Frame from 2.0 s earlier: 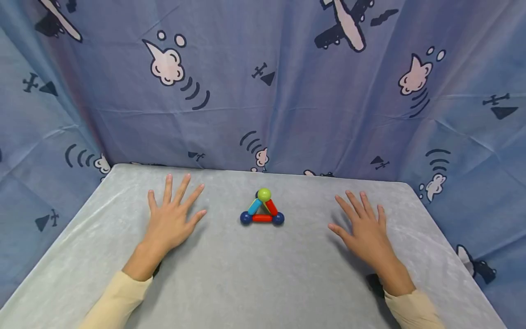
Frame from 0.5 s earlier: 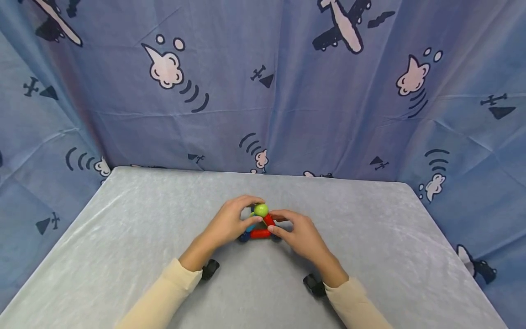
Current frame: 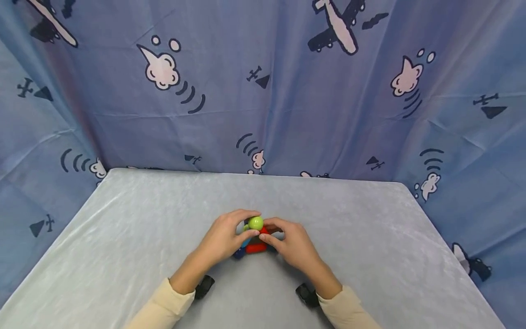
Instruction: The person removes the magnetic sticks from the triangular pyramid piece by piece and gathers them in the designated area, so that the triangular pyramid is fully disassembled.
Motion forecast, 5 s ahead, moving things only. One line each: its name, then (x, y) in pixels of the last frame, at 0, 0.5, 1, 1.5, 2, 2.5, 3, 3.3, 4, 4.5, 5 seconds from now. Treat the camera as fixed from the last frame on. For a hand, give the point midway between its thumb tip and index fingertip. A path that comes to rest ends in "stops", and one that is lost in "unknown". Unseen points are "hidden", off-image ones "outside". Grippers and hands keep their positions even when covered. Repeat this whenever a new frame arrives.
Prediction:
lime green magnetic ball: (256, 223) (256, 224) (251, 220) (231, 221) (222, 230) (223, 235) stops
lime green magnetic stick: hidden hidden hidden (242, 221) (237, 226) (237, 228) (235, 229) stops
left hand: (268, 223) (268, 224) (262, 220) (242, 221) (233, 231) (233, 236) stops
right hand: (268, 231) (270, 231) (273, 232) (285, 231) (304, 236) (309, 244) (303, 244) (274, 233) (241, 231) stops

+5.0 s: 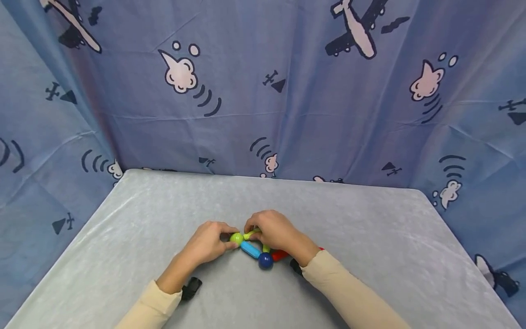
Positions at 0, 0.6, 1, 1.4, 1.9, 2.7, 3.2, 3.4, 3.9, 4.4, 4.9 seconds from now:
magnetic stick-and-ball structure: (270, 253) (267, 260) (266, 262) (270, 223) (276, 248) (285, 247) stops
lime green magnetic ball: (237, 239) (237, 239) (236, 238) (236, 238) (236, 239) (235, 232) (235, 211) (236, 205) (238, 199) stops
left hand: (248, 239) (248, 238) (248, 238) (248, 238) (248, 238) (246, 231) (246, 211) (247, 204) (250, 197) stops
right hand: (256, 236) (256, 241) (254, 246) (255, 247) (294, 240) (309, 245) stops

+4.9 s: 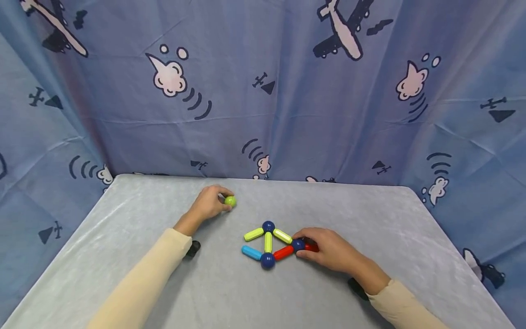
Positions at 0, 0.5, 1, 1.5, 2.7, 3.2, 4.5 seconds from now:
lime green magnetic stick: (254, 234) (254, 234) (254, 234) (255, 233) (251, 233) (239, 230) (223, 215)
left hand: (242, 201) (245, 202) (242, 199) (265, 229) (262, 235) (249, 230) (232, 217)

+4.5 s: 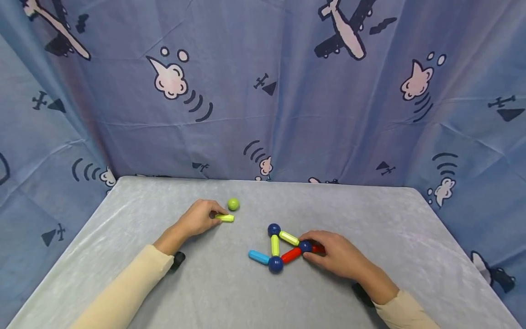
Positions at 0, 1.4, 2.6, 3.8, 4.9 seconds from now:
magnetic stick-and-ball structure: (288, 251) (291, 240) (292, 242) (288, 247) (288, 248)
light blue magnetic stick: (259, 257) (259, 257) (267, 249) (258, 257) (233, 236)
left hand: (234, 219) (234, 219) (275, 251) (269, 257) (244, 236)
right hand: (309, 249) (312, 236) (313, 238) (310, 246) (310, 245)

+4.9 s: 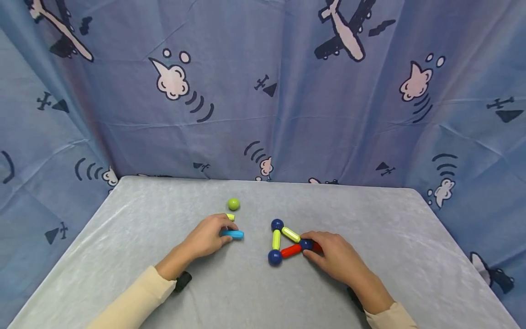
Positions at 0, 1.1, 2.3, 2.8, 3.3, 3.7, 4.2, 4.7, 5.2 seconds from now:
magnetic stick-and-ball structure: (288, 248) (288, 246) (287, 247) (288, 247) (288, 247) (288, 248) (283, 264) (281, 278) (280, 281)
light blue magnetic stick: (233, 235) (220, 228) (224, 223) stops
dark blue magnetic ball: (277, 225) (277, 225) (277, 225) (277, 225) (277, 225) (277, 225) (264, 245) (257, 261) (258, 260)
left hand: (244, 236) (225, 227) (226, 223) (226, 223) (240, 224) (277, 226) (272, 245) (268, 260) (269, 259)
right hand: (310, 245) (310, 245) (310, 245) (310, 245) (310, 246) (310, 246) (303, 255) (293, 264) (280, 261)

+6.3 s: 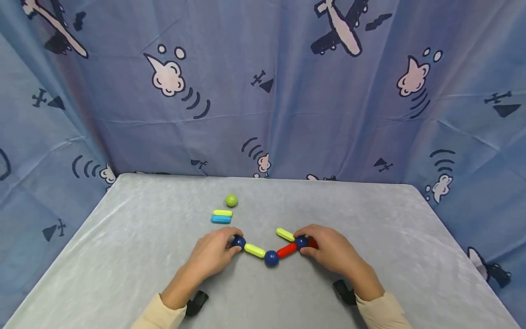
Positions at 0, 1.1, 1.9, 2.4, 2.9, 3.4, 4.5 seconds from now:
magnetic stick-and-ball structure: (284, 251) (304, 239) (279, 246) stops
dark blue magnetic ball: (239, 243) (238, 244) (237, 244) (233, 240) (214, 205) (216, 201) (217, 201)
left hand: (251, 242) (250, 243) (249, 243) (244, 238) (225, 203) (226, 200) (231, 198)
right hand: (306, 243) (262, 245) (285, 247) stops

